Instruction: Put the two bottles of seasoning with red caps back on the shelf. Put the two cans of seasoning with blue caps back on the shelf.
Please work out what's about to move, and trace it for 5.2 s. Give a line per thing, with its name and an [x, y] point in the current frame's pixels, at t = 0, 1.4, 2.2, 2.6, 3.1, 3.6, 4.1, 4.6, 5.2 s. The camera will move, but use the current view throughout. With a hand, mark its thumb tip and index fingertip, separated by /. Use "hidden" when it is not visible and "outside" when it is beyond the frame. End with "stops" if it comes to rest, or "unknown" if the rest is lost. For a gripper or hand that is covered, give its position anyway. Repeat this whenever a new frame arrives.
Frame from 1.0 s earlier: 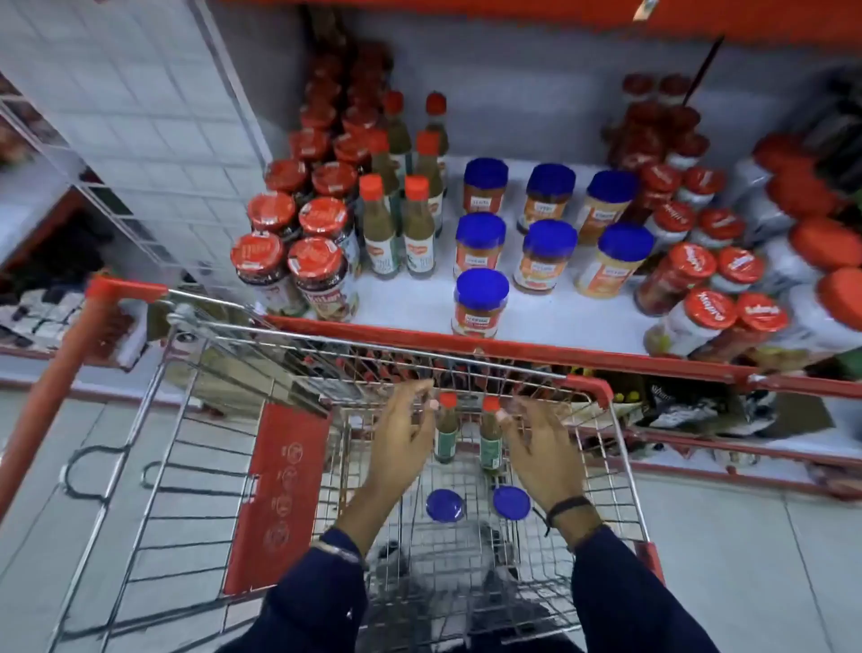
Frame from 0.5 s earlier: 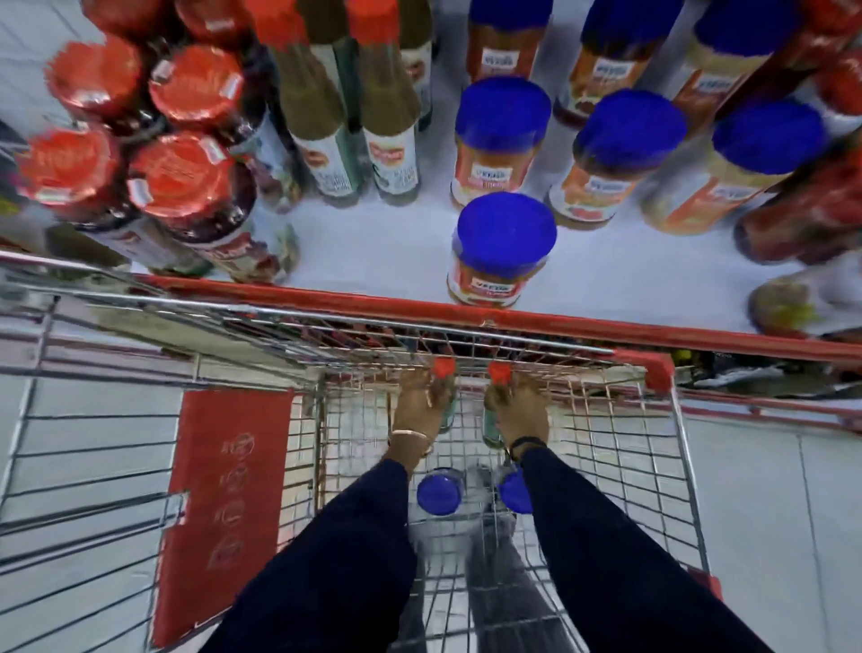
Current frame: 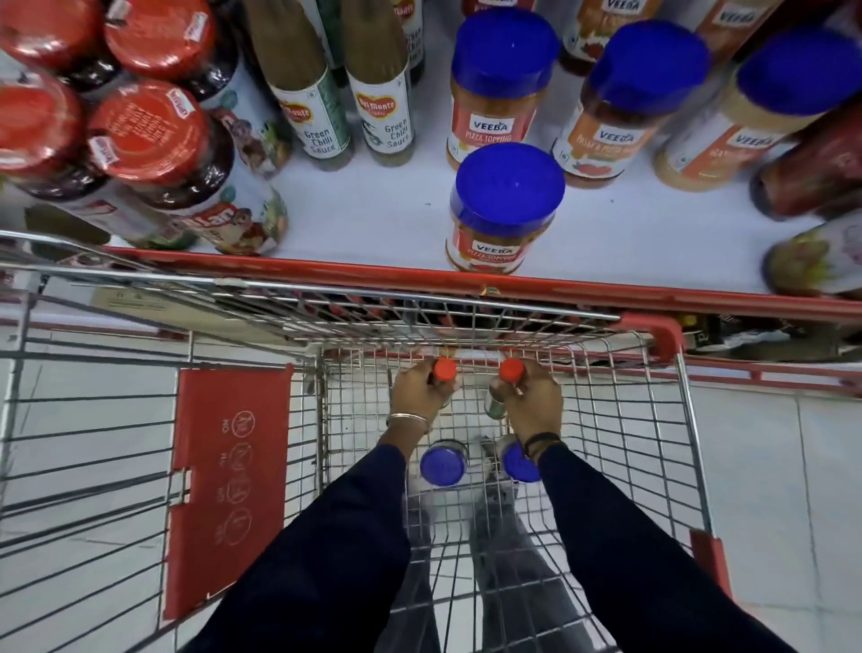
green sauce bottle with red cap: [440, 386] [281, 171] [301, 170] stops
green sauce bottle with red cap: [504, 389] [377, 144] [388, 178] stops
Veeba jar with blue lid, green label: [444, 463] [444, 463] [444, 463] [444, 463] [454, 465] [507, 461] [749, 299] [685, 221] [669, 206]
Veeba jar with blue lid, orange label: [519, 459] [519, 459] [519, 459] [519, 459] [516, 460] [600, 464] outside [800, 222] [787, 225]
left hand: [460, 385]/[446, 376] [279, 137]/[234, 24] [263, 185]/[236, 101] [459, 466]/[458, 428] [436, 492]/[452, 450] [489, 492]/[507, 427] [753, 350]/[783, 200] [703, 227]/[706, 146] [698, 186]/[714, 115]
right hand: [497, 384]/[507, 372] [327, 88]/[351, 3] [384, 197]/[423, 93] [515, 451]/[523, 416] [530, 487]/[517, 443] [608, 506]/[596, 435] outside [812, 233]/[802, 155] [838, 205]/[853, 80]

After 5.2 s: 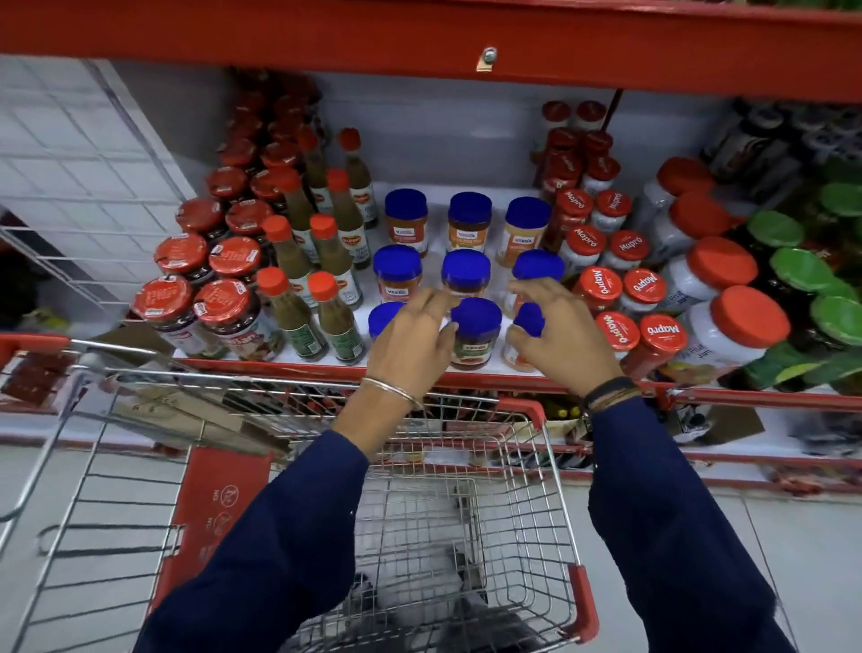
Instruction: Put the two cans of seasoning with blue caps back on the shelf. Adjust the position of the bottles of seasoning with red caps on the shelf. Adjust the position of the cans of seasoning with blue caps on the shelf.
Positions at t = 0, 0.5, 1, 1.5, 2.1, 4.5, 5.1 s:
left hand: [451, 321]/[456, 295] [267, 289]/[283, 245] [281, 292]/[288, 272] [291, 292]/[280, 265] [285, 308]/[277, 297] [462, 395]/[451, 360] [530, 402]/[510, 335]
right hand: [509, 327]/[507, 282] [297, 291]/[315, 257] [316, 291]/[319, 272] [320, 298]/[307, 257] [319, 317]/[328, 290] [557, 368]/[523, 360] [597, 354]/[566, 339]

